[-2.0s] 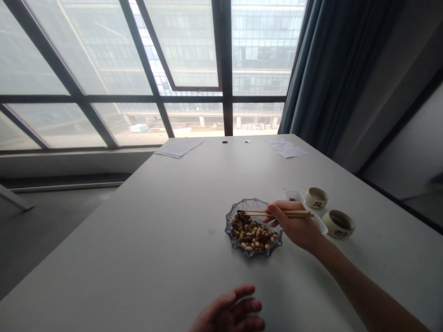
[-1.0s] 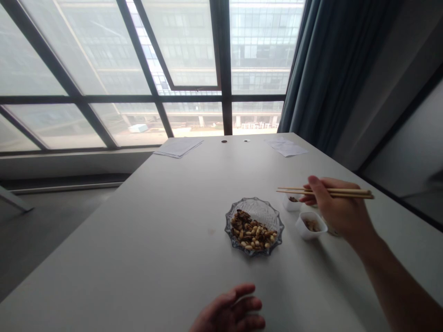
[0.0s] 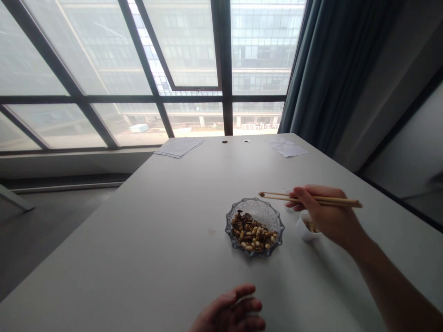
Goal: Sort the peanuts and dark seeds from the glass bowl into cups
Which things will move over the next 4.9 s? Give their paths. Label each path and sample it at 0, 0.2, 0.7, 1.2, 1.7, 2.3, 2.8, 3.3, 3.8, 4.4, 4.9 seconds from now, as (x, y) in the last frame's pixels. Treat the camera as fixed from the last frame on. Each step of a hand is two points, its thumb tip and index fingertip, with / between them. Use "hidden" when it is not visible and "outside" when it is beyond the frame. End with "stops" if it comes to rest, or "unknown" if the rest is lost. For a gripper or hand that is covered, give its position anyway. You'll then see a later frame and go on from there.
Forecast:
pair of wooden chopsticks: (311, 199) (368, 182) (363, 183) (348, 190) (331, 199) (276, 216) (355, 187) (360, 185) (299, 217) (302, 211) (375, 199)
small brown seed: (262, 195) (305, 178) (321, 186) hidden hidden hidden hidden hidden hidden hidden hidden
right hand: (293, 189)/(289, 197) (343, 167)/(340, 176) (349, 169)/(348, 183) unknown

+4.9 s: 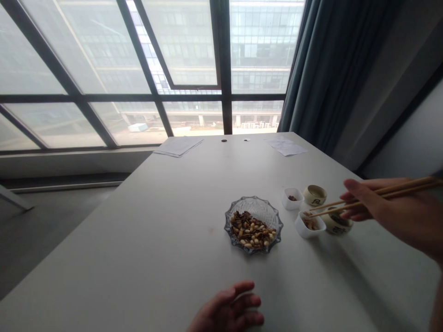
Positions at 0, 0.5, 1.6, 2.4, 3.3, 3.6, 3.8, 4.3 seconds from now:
pair of wooden chopsticks: (372, 196) (313, 208) hidden (283, 216) (280, 217) (287, 214) (340, 204) (344, 207)
right hand: (346, 178)/(345, 198) (292, 200)/(291, 211) unknown

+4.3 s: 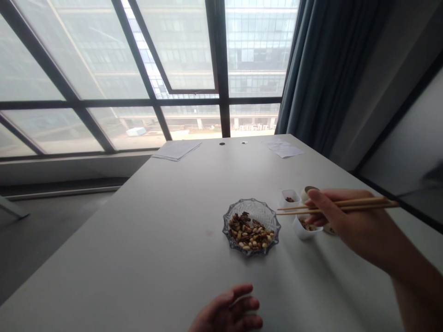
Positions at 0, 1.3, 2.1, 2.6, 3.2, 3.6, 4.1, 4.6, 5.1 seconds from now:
pair of wooden chopsticks: (337, 207) (330, 190) (292, 211) (324, 191) (278, 220) (318, 207) (355, 201) (275, 223) (277, 222)
right hand: (307, 195)/(305, 204) (310, 178)/(309, 189) (277, 198)/(278, 212) (305, 180)/(306, 190) (265, 216)/(271, 230) (295, 195)/(293, 205) (322, 189)/(320, 200) (262, 222)/(267, 234) (263, 217)/(269, 230)

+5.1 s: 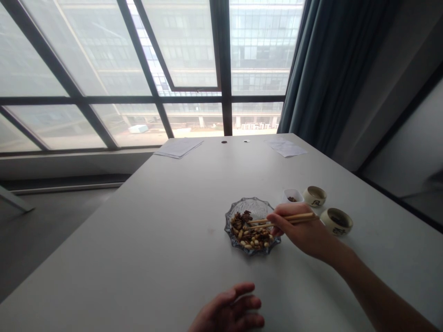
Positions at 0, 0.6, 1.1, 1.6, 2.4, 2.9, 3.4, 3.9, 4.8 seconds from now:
pair of wooden chopsticks: (281, 221) (279, 224) (287, 221) (286, 220) (384, 182) (365, 183) (292, 211) (337, 193) (294, 213)
right hand: (267, 216)/(272, 230) (264, 221)/(269, 234) (271, 214)/(277, 231) (271, 214)/(276, 229) (359, 166)/(354, 178) (340, 168)/(335, 179) (278, 204)/(280, 216) (314, 179)/(310, 190) (279, 204)/(284, 218)

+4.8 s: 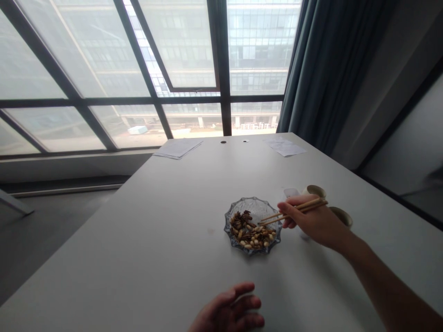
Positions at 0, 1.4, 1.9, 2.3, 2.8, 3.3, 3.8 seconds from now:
pair of wooden chopsticks: (293, 212) (295, 211) (292, 212) (299, 208) (336, 188) (292, 214) (290, 216)
right hand: (278, 204)/(283, 218) (281, 204)/(283, 216) (279, 205)/(284, 219) (283, 200)/(289, 213) (317, 176)/(316, 186) (276, 205)/(283, 220) (274, 205)/(281, 224)

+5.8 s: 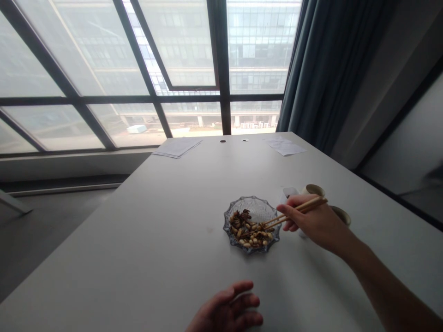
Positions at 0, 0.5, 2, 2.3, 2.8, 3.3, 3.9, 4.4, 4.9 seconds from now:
pair of wooden chopsticks: (296, 212) (291, 212) (360, 180) (348, 186) (297, 211) (295, 210) (369, 179) (330, 190) (289, 211)
right hand: (277, 205)/(284, 218) (274, 205)/(283, 219) (342, 166)/(341, 179) (325, 174)/(324, 184) (282, 205)/(287, 216) (281, 203)/(285, 214) (342, 165)/(342, 179) (313, 177)/(312, 188) (273, 204)/(280, 216)

